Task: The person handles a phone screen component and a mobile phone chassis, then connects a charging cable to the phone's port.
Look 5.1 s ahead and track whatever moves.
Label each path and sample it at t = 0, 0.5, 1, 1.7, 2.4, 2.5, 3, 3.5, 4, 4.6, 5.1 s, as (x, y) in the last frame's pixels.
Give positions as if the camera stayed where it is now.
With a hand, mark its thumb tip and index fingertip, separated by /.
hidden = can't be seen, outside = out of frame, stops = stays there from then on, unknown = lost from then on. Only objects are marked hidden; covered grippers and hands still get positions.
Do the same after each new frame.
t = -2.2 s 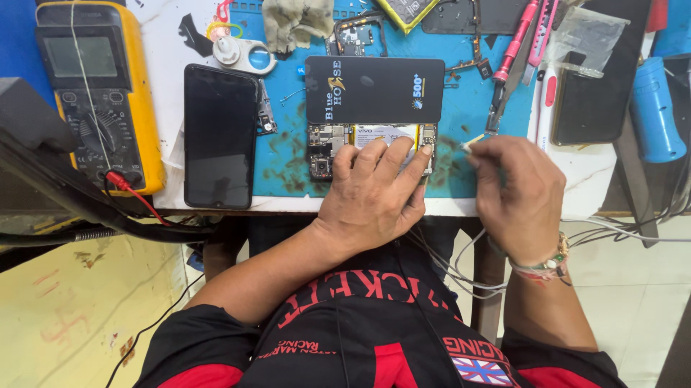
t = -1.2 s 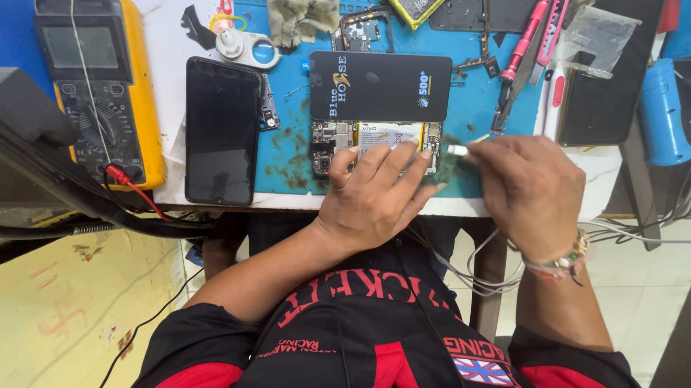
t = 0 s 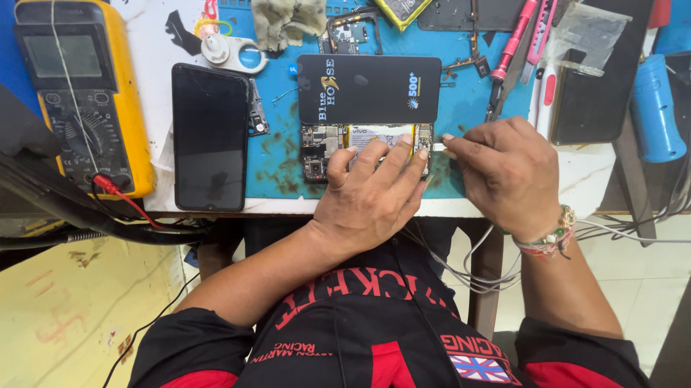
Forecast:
left hand: (420, 186)/(421, 152) (416, 188)/(417, 151) (362, 187)/(342, 155) (352, 171)/(322, 137) (351, 170)/(321, 135) (351, 171)/(324, 136) (353, 182)/(334, 143) (354, 180)/(335, 142) (351, 173)/(333, 142) stops
right hand: (460, 153)/(447, 139) (418, 181)/(428, 161) (392, 180)/(398, 165) (337, 135)/(345, 128) (346, 124)/(353, 119) (357, 117)/(366, 111) (388, 158)/(399, 153) (434, 160)/(438, 152) (442, 155)/(440, 136) (440, 152)/(440, 140) (458, 156)/(439, 136)

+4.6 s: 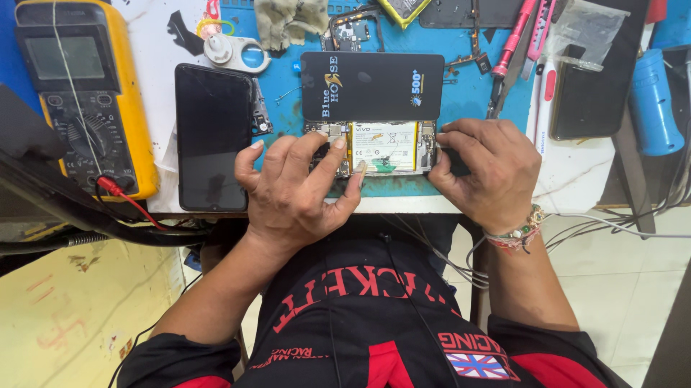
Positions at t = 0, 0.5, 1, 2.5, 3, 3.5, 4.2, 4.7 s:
left hand: (357, 172)/(338, 143) (357, 171)/(337, 142) (357, 172)/(339, 143) (356, 168)/(342, 131) (355, 168)/(341, 131) (356, 164)/(344, 129) (355, 167)/(343, 133) (353, 172)/(336, 135)
right hand: (444, 151)/(445, 140) (462, 155)/(444, 136) (464, 145)/(456, 138) (419, 192)/(427, 188) (414, 202)/(422, 200) (407, 207)/(413, 204) (404, 205)/(408, 202) (393, 198)/(398, 195)

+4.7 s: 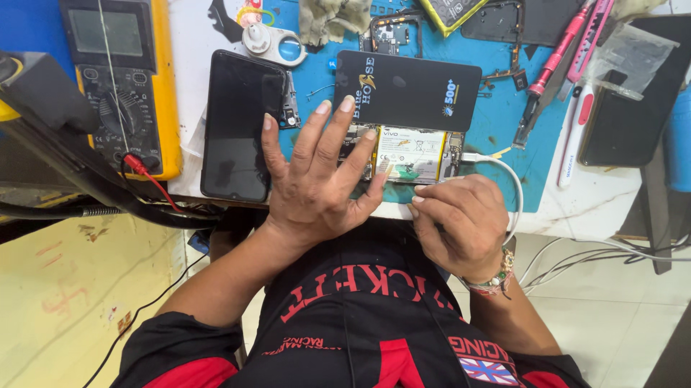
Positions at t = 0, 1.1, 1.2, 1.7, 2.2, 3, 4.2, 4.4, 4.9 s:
right hand: (415, 203)/(421, 201) (420, 194)/(430, 184) (423, 189)/(445, 168) (446, 196)/(456, 141) (454, 174)/(451, 138) (451, 184)/(453, 141) (444, 175)/(454, 148) (442, 178)/(451, 148) (440, 173)/(445, 148)

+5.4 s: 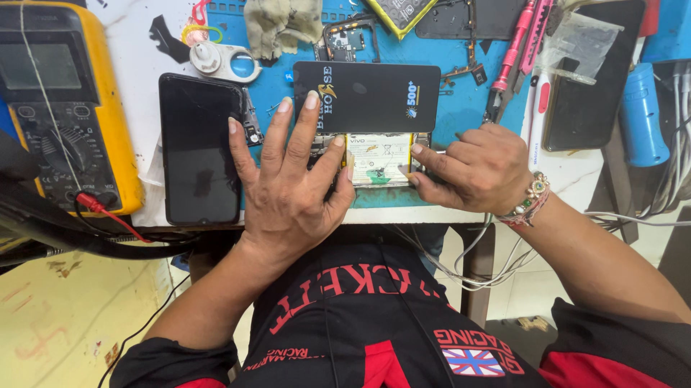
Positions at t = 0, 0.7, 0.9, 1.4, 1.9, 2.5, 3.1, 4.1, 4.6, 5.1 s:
black Blue Horse phone screen: (366, 97) (366, 97) (366, 97) (366, 97) (367, 94) (369, 94) (367, 94) (372, 99) (371, 96) (416, 14)
left hand: (345, 168)/(337, 140) (350, 172)/(340, 140) (354, 178)/(343, 149) (400, 208)/(397, 180) (399, 197)/(397, 163) stops
right hand: (414, 173)/(416, 148) (415, 173)/(421, 150) (432, 166)/(438, 146) (467, 151)/(451, 127) (454, 177)/(438, 141) (478, 165)/(436, 143) (474, 170)/(434, 142) (428, 114)/(436, 93) (429, 109)/(433, 94) (475, 39)/(475, 33)

